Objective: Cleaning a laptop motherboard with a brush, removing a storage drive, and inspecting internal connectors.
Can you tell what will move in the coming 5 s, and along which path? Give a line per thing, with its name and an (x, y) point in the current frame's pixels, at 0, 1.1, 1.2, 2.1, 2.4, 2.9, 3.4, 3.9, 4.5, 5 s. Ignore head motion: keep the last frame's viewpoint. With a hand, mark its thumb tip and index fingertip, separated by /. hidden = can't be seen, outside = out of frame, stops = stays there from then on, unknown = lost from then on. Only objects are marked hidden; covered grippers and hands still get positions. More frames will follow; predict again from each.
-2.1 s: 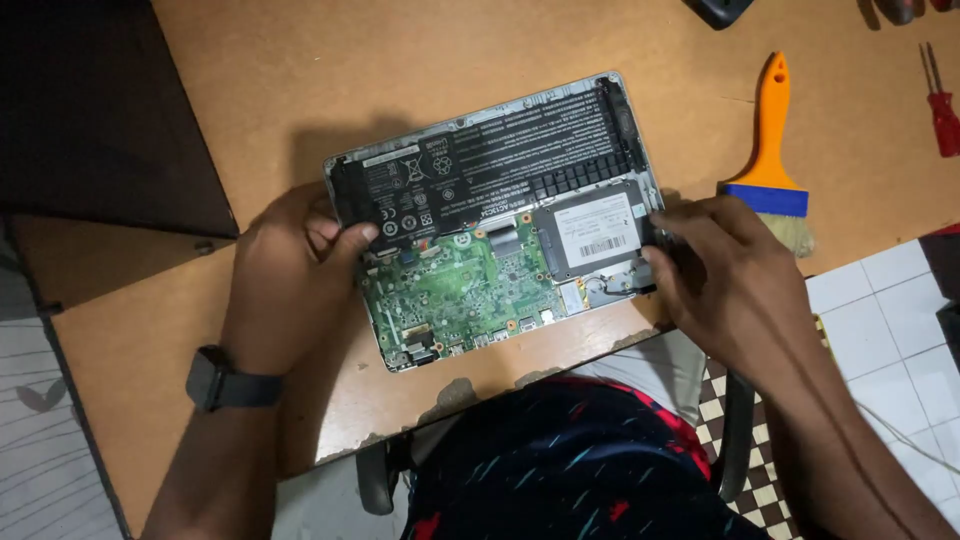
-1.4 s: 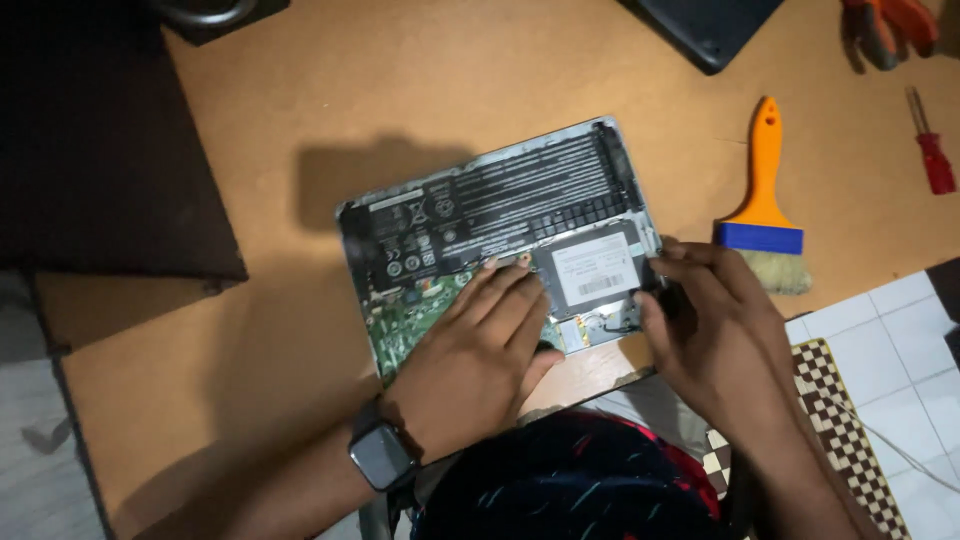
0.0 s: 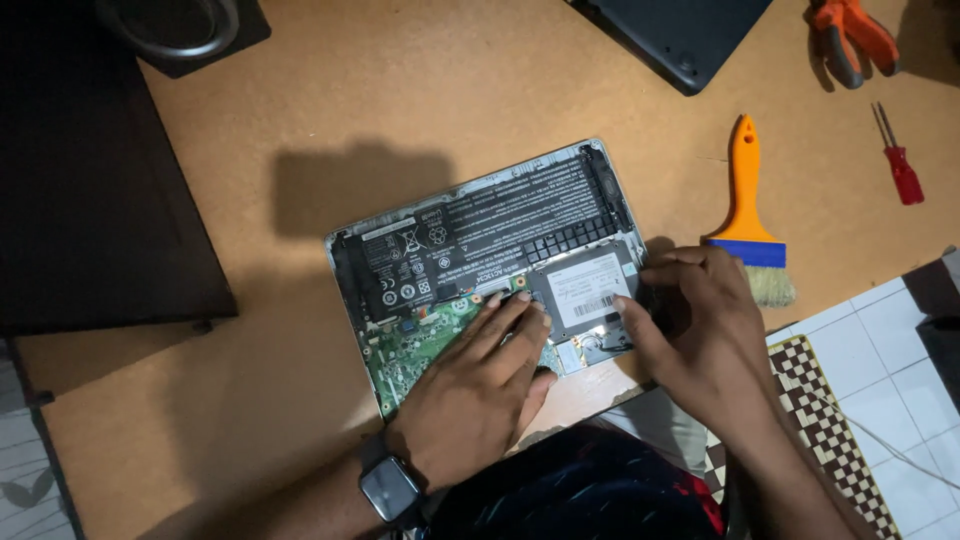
black SSD with white label: (588, 289) (590, 294) (590, 292) (663, 236) (714, 122) (662, 134) (660, 150) stops
small red screwdriver: (898, 162) (898, 162) (898, 162) (898, 162) (898, 162) (898, 162) (898, 162) (898, 162) (898, 162) (928, 222)
left hand: (553, 380)/(550, 324) (559, 387)/(559, 324) (560, 389)/(553, 327) (561, 392)/(557, 328) (562, 398)/(562, 332) (556, 396)/(572, 348) (558, 395)/(556, 383) (563, 388)/(540, 398) (464, 492)/(542, 511) (473, 452)/(460, 402)
right hand: (621, 306)/(644, 280) (628, 333)/(596, 254) (629, 335)/(592, 253) (710, 290)/(693, 187) (720, 181)/(773, 99) (673, 184)/(699, 97) (626, 356)/(633, 337) (607, 347)/(613, 335) (929, 216)/(931, 211) (915, 223)/(889, 224)

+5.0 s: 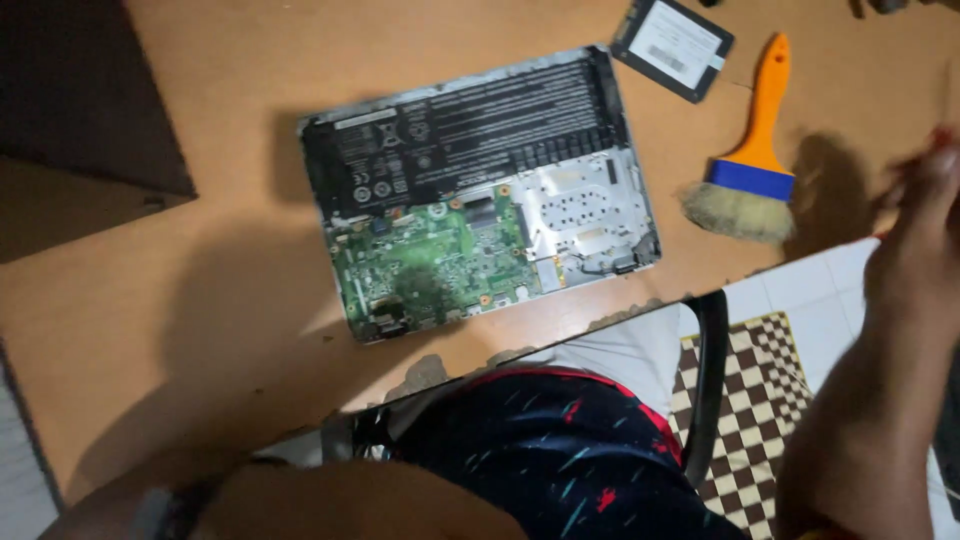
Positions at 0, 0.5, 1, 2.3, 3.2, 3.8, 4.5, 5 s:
small red screwdriver: (943, 138) (643, 252) (606, 245) (557, 279) (539, 293) (561, 298) (577, 285) (594, 281)
left hand: (434, 349)/(426, 303) (600, 271)/(605, 266) (579, 265)/(586, 265) (583, 279)/(578, 274) (573, 277)/(555, 285) (584, 285)/(580, 281) (588, 283)/(587, 283) (556, 270)/(563, 270)
right hand: (923, 162)/(896, 164) (613, 269)/(621, 250) (593, 261)/(601, 245) (624, 289)/(568, 294) (589, 312)/(564, 304) (573, 299)/(595, 254) (583, 303)/(593, 257) (617, 272)/(629, 258)

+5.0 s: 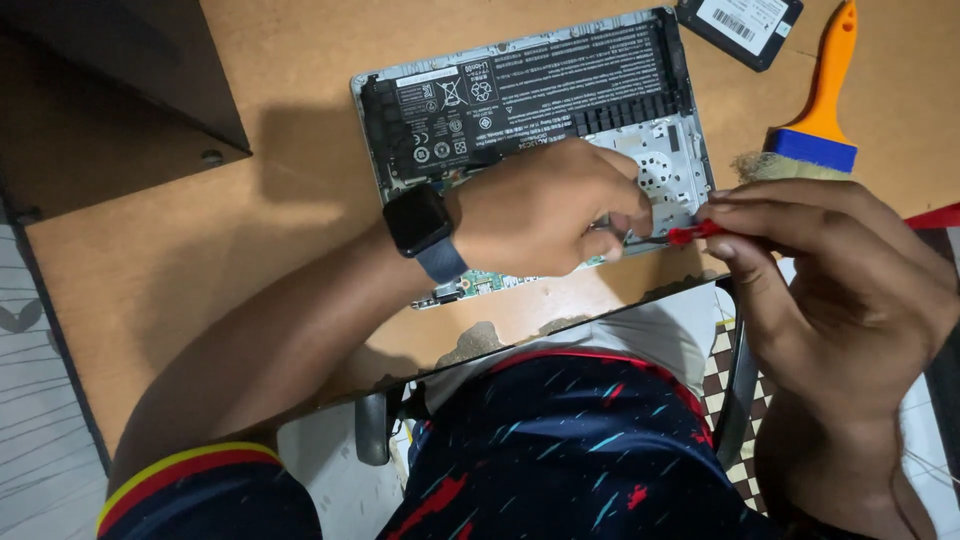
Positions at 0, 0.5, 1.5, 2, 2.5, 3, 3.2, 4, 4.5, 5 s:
small red screwdriver: (687, 234) (802, 180) (892, 109) stops
orange-handled paintbrush: (818, 120) (818, 120) (818, 120) (818, 120) (818, 120) (818, 120) (818, 120) (812, 124) (725, 218) (676, 262)
small wireless card with white label: hidden (612, 242) (612, 242) (612, 242) (622, 233) (613, 212) stops
left hand: (615, 238)/(623, 238) (519, 66)/(556, 87) outside (573, 247)/(574, 224) (594, 270)/(605, 240) (584, 240)/(599, 268) (581, 235)/(622, 188) (564, 407)/(577, 348) (492, 308)/(427, 218) (485, 294)/(418, 208)
right hand: (701, 230)/(715, 215) (844, 189)/(871, 187) (918, 135)/(945, 127) (661, 274)/(671, 222) (628, 259)/(615, 216) (639, 232)/(651, 176) (665, 262)/(675, 223) (782, 138)/(857, 75) (685, 225)/(689, 210) (640, 272)/(641, 245)

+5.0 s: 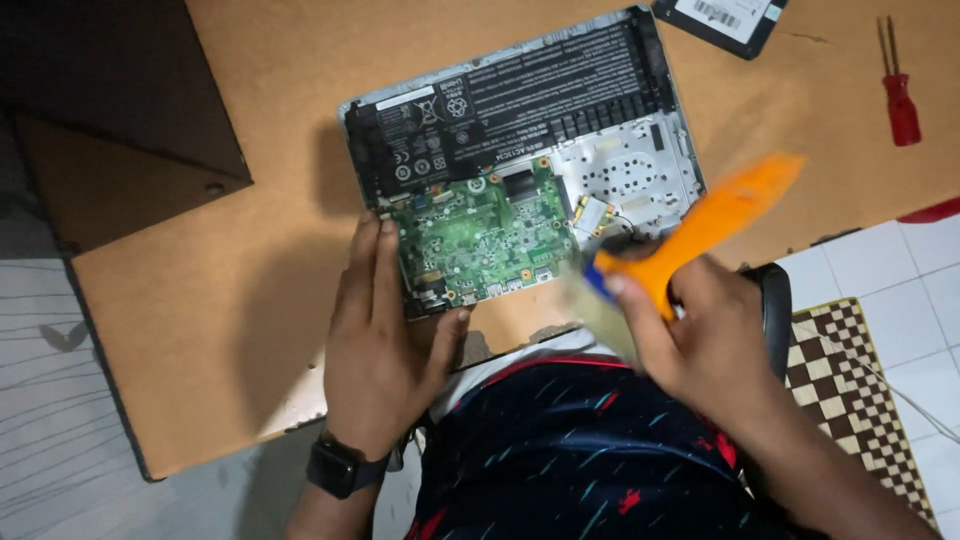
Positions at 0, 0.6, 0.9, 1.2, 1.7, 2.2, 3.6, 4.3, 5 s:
orange-handled paintbrush: (653, 270) (651, 270) (650, 278) (655, 276) (646, 277) (631, 286) (832, 289) (754, 315) (751, 296)
left hand: (460, 308)/(390, 228) (458, 305)/(395, 224) (465, 306)/(396, 224) (462, 305)/(395, 227) (464, 306)/(392, 226) (465, 307)/(387, 224) (497, 270)/(518, 221) (599, 212)/(610, 228) (596, 215)/(601, 236)
right hand: (615, 281)/(618, 253) (628, 288)/(652, 318) (623, 297)/(638, 302) (630, 296)/(640, 291) (624, 301)/(626, 289) (624, 311)/(618, 298) (784, 277)/(764, 296) (722, 313)/(743, 295) (716, 299)/(727, 307)

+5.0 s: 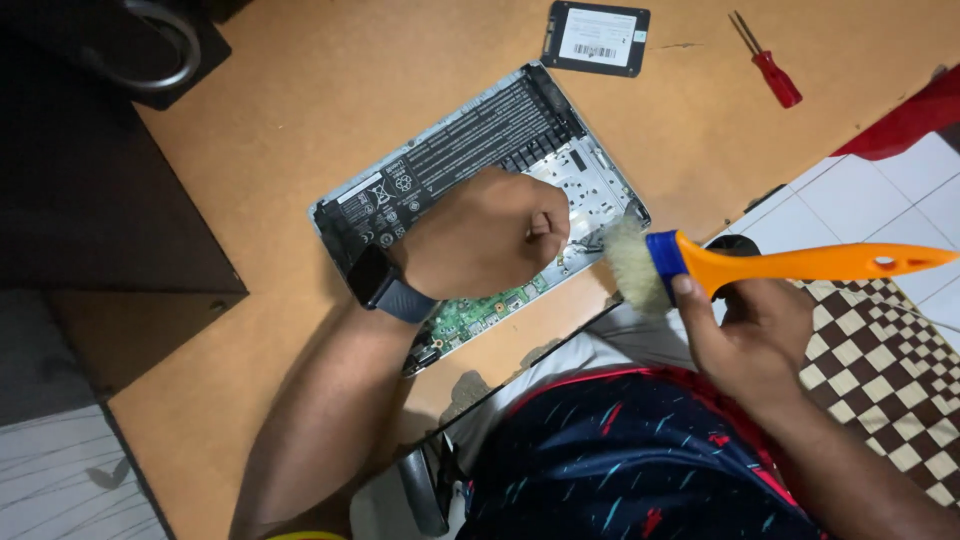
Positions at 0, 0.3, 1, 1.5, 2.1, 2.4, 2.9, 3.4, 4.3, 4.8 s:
orange-handled paintbrush: (714, 267) (717, 266) (713, 274) (710, 273) (709, 272) (718, 271) (633, 320) (622, 331) (661, 322) (726, 281)
small wireless card with white label: hidden hidden hidden hidden hidden (580, 243) hidden hidden (570, 259) (594, 269)
left hand: (545, 236)/(554, 252) (547, 244)/(558, 252) (558, 246)/(574, 238) (573, 280)/(578, 244) (565, 260)/(582, 242) (575, 262)/(578, 236) (549, 242)/(569, 241) (573, 250)/(570, 232) (561, 239)/(575, 236) (567, 255)/(601, 257)
right hand: (683, 279)/(697, 284) (686, 273)/(701, 268) (684, 282)/(707, 314) (682, 283)/(708, 317) (682, 281)/(704, 306) (690, 279)/(703, 281) (627, 320)/(625, 299) (599, 344)/(628, 356) (639, 342)/(651, 315) (695, 288)/(710, 274)

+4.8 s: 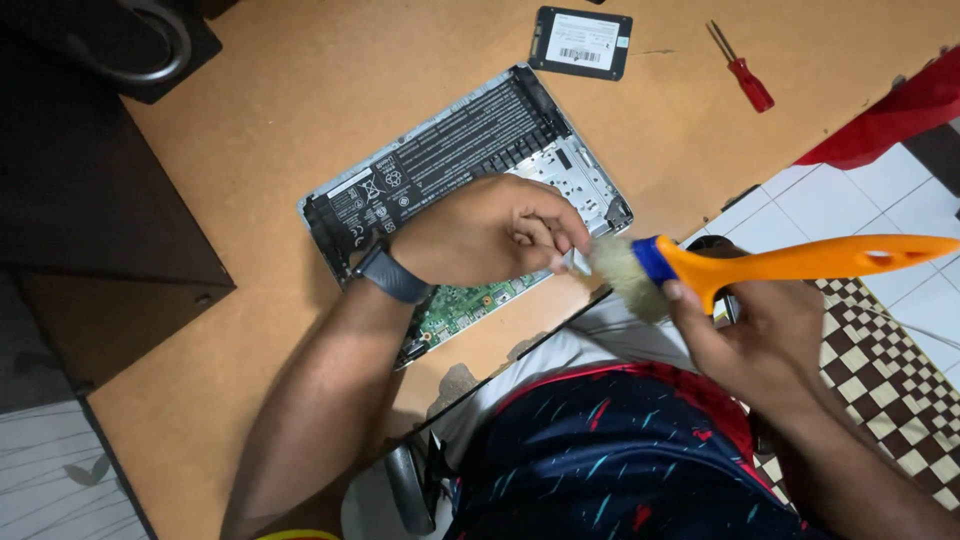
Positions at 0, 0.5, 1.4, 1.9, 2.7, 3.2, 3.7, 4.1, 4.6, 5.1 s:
orange-handled paintbrush: (702, 272) (744, 263) (747, 189) (762, 142) (882, 62) (859, 35) (824, 40) stops
small wireless card with white label: (578, 262) (590, 242) (590, 236) (567, 233) (544, 272) (544, 272) (544, 272) (544, 272) (544, 257) (542, 260)
left hand: (552, 251)/(584, 252) (580, 241)/(584, 241) (580, 234)/(581, 236) (560, 233)/(571, 234) (434, 223)/(459, 190) (371, 329)/(386, 288) (351, 404)/(330, 361) (395, 383)/(364, 332) (389, 374)/(361, 331) (387, 372)/(362, 333)
right hand: (674, 283)/(689, 269) (704, 274)/(719, 249) (692, 218)/(719, 193) (729, 168)/(767, 159) (873, 97)/(887, 86) (859, 50)/(877, 54) (737, 161)/(728, 156) (575, 292)/(572, 234) (556, 279)/(543, 236) (555, 277)/(544, 238)

